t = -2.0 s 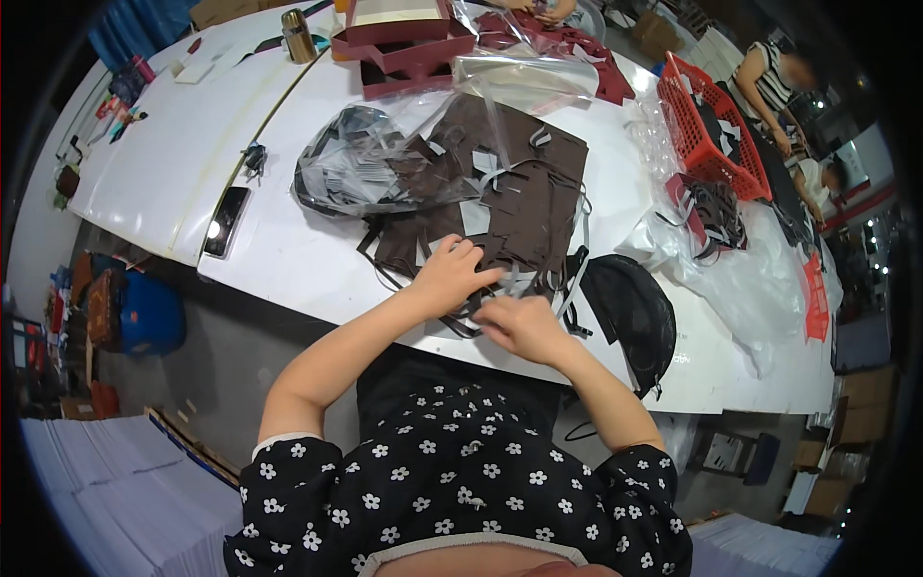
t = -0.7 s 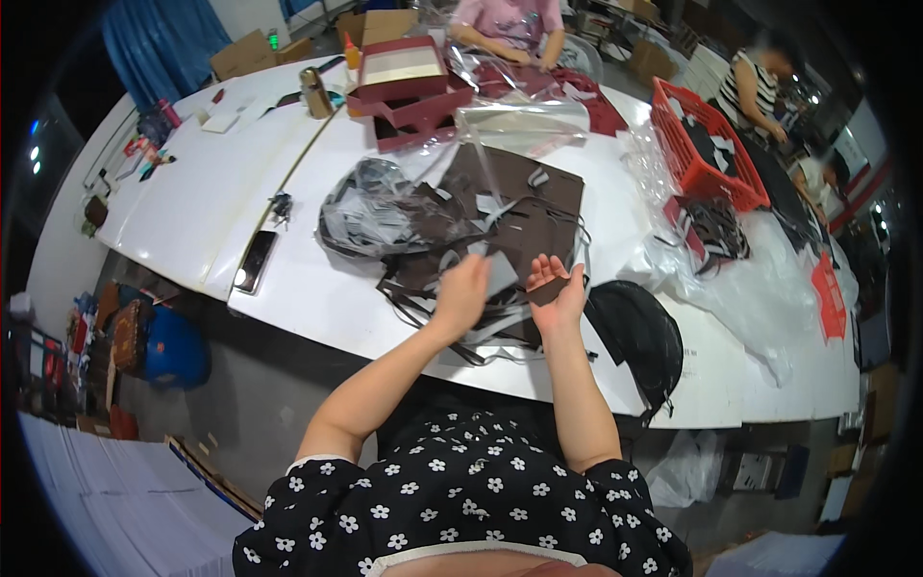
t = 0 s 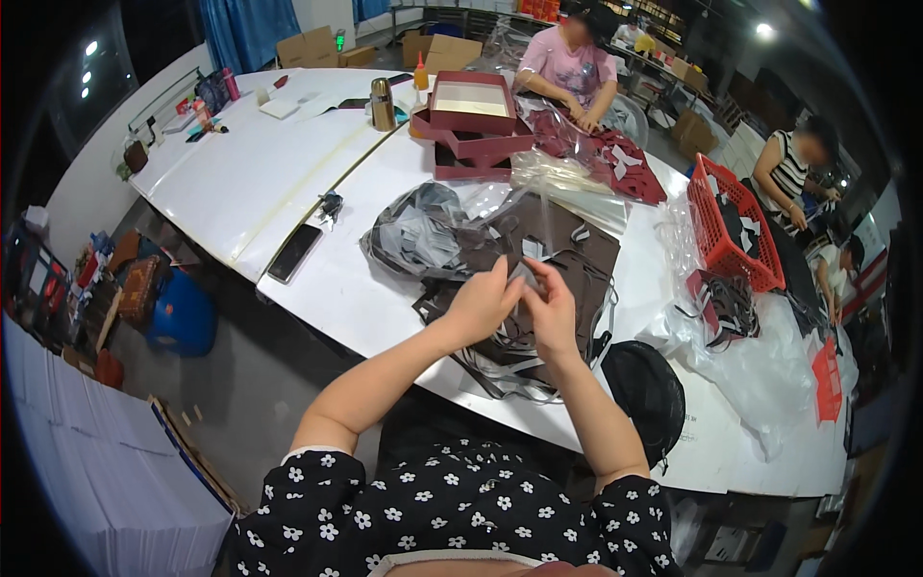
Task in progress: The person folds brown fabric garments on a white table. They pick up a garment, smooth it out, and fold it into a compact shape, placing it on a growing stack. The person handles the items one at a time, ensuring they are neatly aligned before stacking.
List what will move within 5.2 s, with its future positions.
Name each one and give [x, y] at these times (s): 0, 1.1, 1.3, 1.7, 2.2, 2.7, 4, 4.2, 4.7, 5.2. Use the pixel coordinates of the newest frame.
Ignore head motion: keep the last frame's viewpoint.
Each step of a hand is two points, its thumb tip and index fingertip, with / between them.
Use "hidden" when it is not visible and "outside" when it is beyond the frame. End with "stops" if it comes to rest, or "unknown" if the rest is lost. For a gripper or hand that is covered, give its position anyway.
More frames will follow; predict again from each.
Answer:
bunch of brown fabric cutouts: [563, 295] [563, 295] [563, 295] [563, 295] [565, 284] [568, 276] [557, 272] [561, 274] [553, 301] [549, 307]
brown fabric offcut strip: hidden hidden hidden hidden [604, 324] [595, 307] [614, 341] [612, 315] stops
left hand: [522, 282]/[511, 267] [538, 325]/[566, 302] [534, 334]/[566, 306] [546, 343]/[570, 302] [559, 303]/[575, 286] [557, 282]/[565, 270] [555, 269]/[544, 261] [557, 272]/[549, 259] [554, 281]/[565, 271] [563, 277]/[569, 267]
right hand: [525, 287]/[526, 261] [580, 342]/[583, 327] [584, 359]/[583, 357] [575, 355]/[584, 345] [587, 338]/[595, 329] [586, 310]/[588, 310] [631, 339]/[635, 344] [605, 300]/[602, 300] [559, 292]/[556, 296] [550, 304]/[559, 302]

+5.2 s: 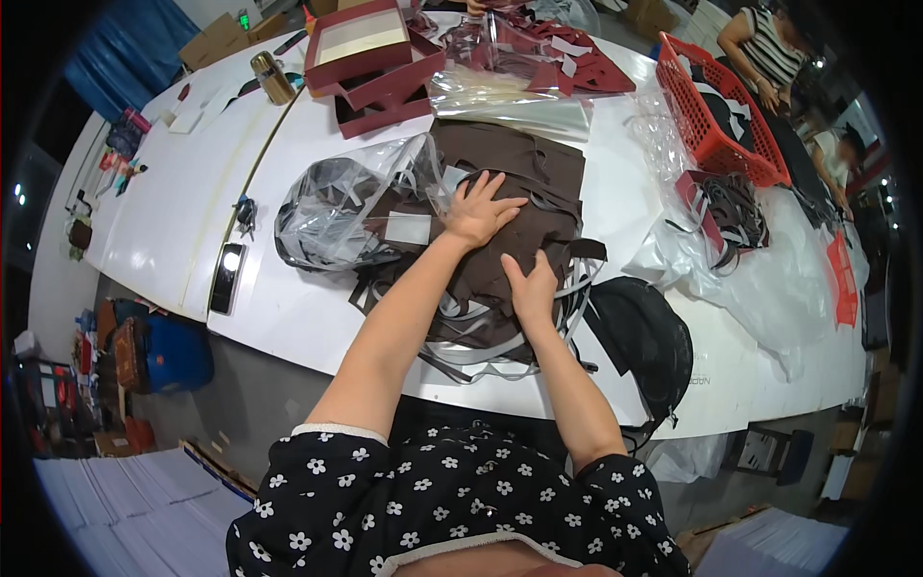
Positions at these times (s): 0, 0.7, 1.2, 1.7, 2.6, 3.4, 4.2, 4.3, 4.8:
bunch of brown fabric cutouts: [512, 248] [515, 255] [511, 255] [546, 266] [601, 295] [591, 252] [545, 267] [537, 289] [563, 293]
left hand: [518, 213]/[523, 198] [516, 212]/[519, 194] [490, 215]/[489, 193] [490, 239]/[500, 221] [553, 239]/[559, 221] [529, 200]/[529, 219] [518, 202]/[520, 207] [496, 189]/[505, 194] [561, 234]/[564, 242]
right hand: [504, 257]/[518, 247] [501, 274]/[506, 264] [516, 254]/[522, 245] [567, 275]/[570, 265] [606, 300]/[615, 283] [606, 251]/[602, 235] [543, 287]/[542, 269] [542, 300]/[543, 279] [565, 295]/[561, 274]

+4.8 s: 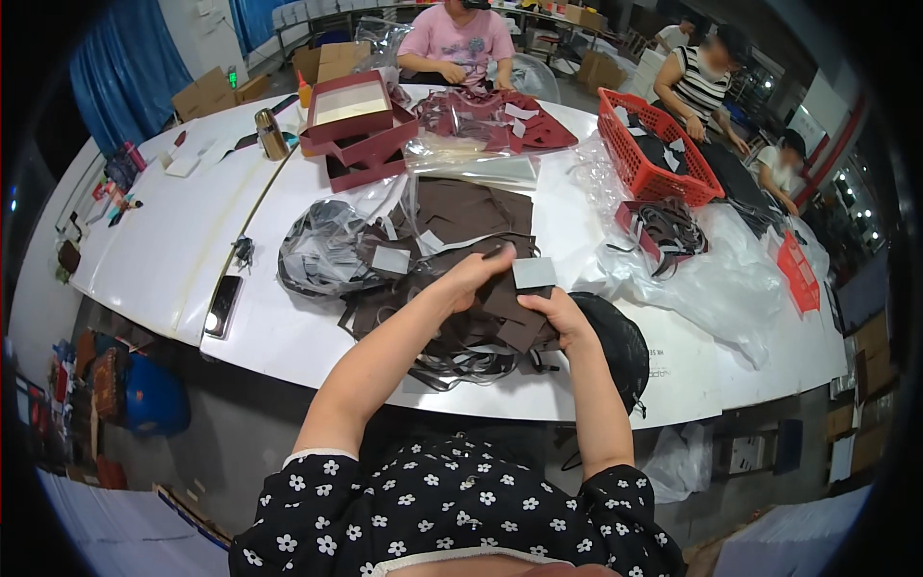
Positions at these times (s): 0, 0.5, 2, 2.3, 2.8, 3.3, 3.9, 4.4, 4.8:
bunch of brown fabric cutouts: [518, 300] [498, 306] [515, 317] [482, 310] [518, 272] [500, 266] [542, 284] [522, 270] [548, 266]
left hand: [510, 250]/[515, 261] [479, 233]/[490, 248] [517, 268]/[512, 277] [471, 246]/[466, 253] [492, 258]/[517, 266] [508, 284]/[500, 273] [470, 268]/[480, 287] [509, 275]/[508, 272] [492, 283]/[492, 272]
right hand: [519, 298]/[514, 286] [503, 312]/[505, 293] [513, 309]/[506, 304] [499, 307]/[501, 289] [535, 265]/[540, 261] [506, 263]/[524, 253] [556, 264]/[549, 274] [526, 254]/[527, 259] [553, 260]/[545, 261]

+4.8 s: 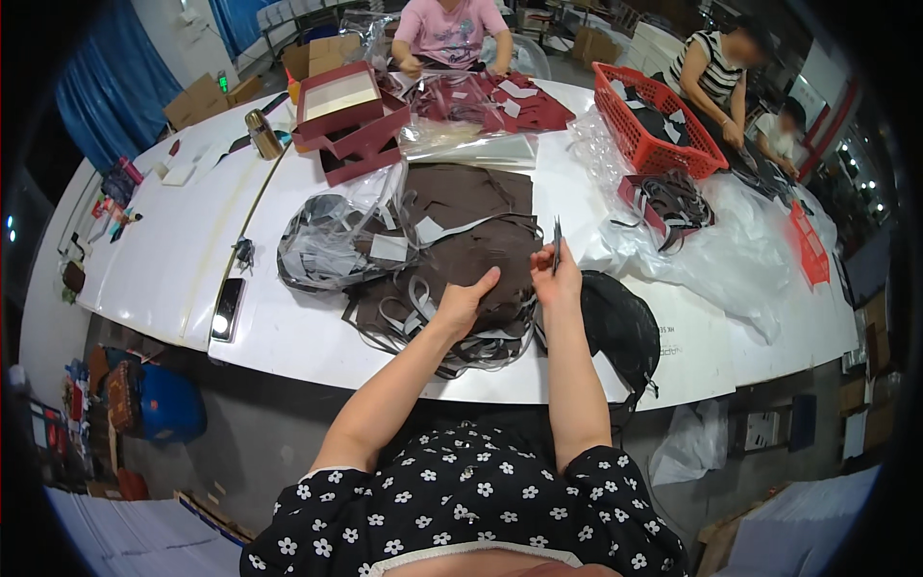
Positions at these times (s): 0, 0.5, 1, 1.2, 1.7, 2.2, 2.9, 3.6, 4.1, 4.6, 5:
bunch of brown fabric cutouts: [557, 248] [493, 262] [413, 242] [385, 240] [333, 220] stops
bunch of brown fabric cutouts: hidden hidden hidden hidden hidden [494, 273] [485, 293] [489, 309] [483, 322] [483, 323] [479, 334]
left hand: [499, 268]/[500, 256] [493, 241]/[477, 231] [376, 259]/[362, 253] [363, 278]/[357, 281] [341, 244]/[328, 249] [444, 312]/[447, 292] [478, 269]/[474, 276] [505, 273]/[513, 257] [504, 270]/[513, 253] [495, 267]/[501, 253] [499, 271]/[501, 250]
right hand: [562, 241]/[554, 243] [497, 256]/[510, 237] [423, 221]/[417, 221] [379, 219]/[381, 228] [326, 227]/[332, 198] [528, 251]/[525, 256] [491, 262]/[490, 275] [487, 291]/[491, 286] [483, 311]/[495, 306] [489, 286]/[496, 291] [486, 314]/[495, 314]

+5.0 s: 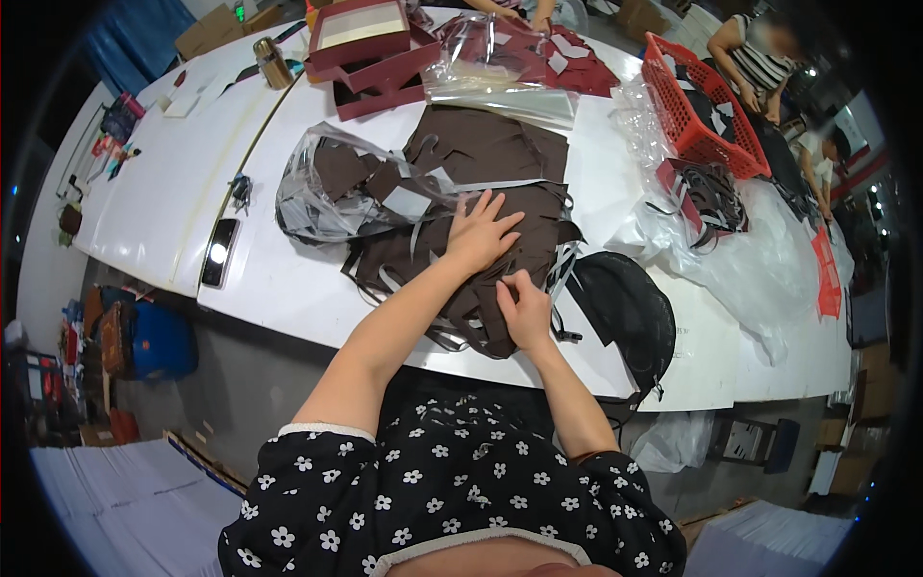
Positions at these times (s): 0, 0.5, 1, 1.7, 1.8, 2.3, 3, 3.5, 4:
bunch of brown fabric cutouts: [487, 306] [597, 258] [627, 217] [534, 241] [502, 268] [544, 230] [580, 232] [518, 246] [369, 177]
left hand: [516, 236]/[521, 213] [517, 234]/[516, 209] [551, 217]/[566, 219] [505, 175]/[495, 192] [486, 166]/[482, 187] [558, 230]/[545, 231] [516, 208]/[526, 218] [510, 222]/[490, 216] [365, 237]/[363, 227]
right hand: [498, 285]/[508, 286] [608, 254]/[616, 245] [636, 225]/[647, 210] [528, 239]/[534, 243] [511, 265]/[528, 263] [556, 220]/[557, 225] [604, 193]/[592, 204] [516, 232]/[512, 221] [370, 185]/[374, 165]

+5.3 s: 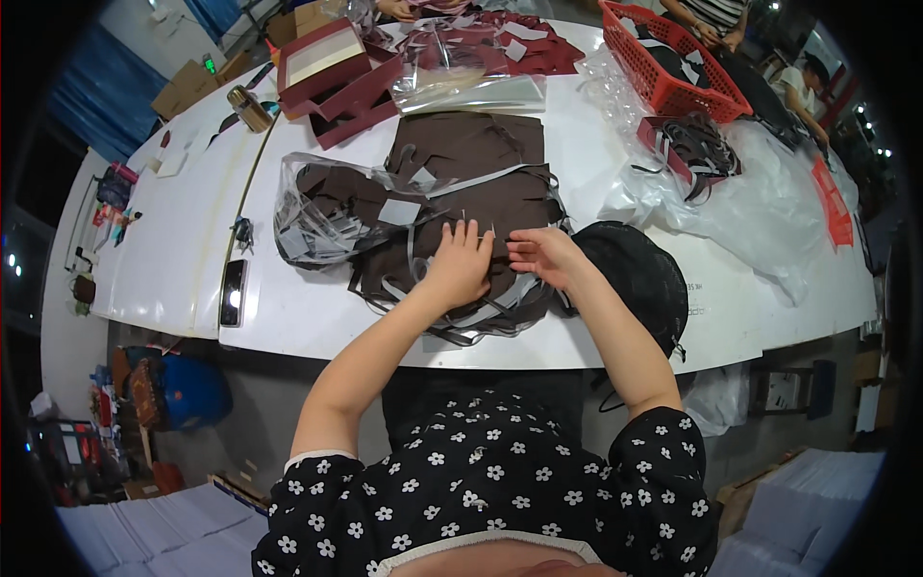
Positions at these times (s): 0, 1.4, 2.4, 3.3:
bunch of brown fabric cutouts: [498, 248] [571, 208] [513, 253] [512, 237]
left hand: [483, 278]/[488, 232] [475, 237]/[491, 199] [500, 199]/[510, 201] [494, 187]/[499, 198]
right hand: [519, 229]/[511, 238] [571, 210]/[567, 200] [515, 241]/[522, 219] [510, 231]/[509, 218]

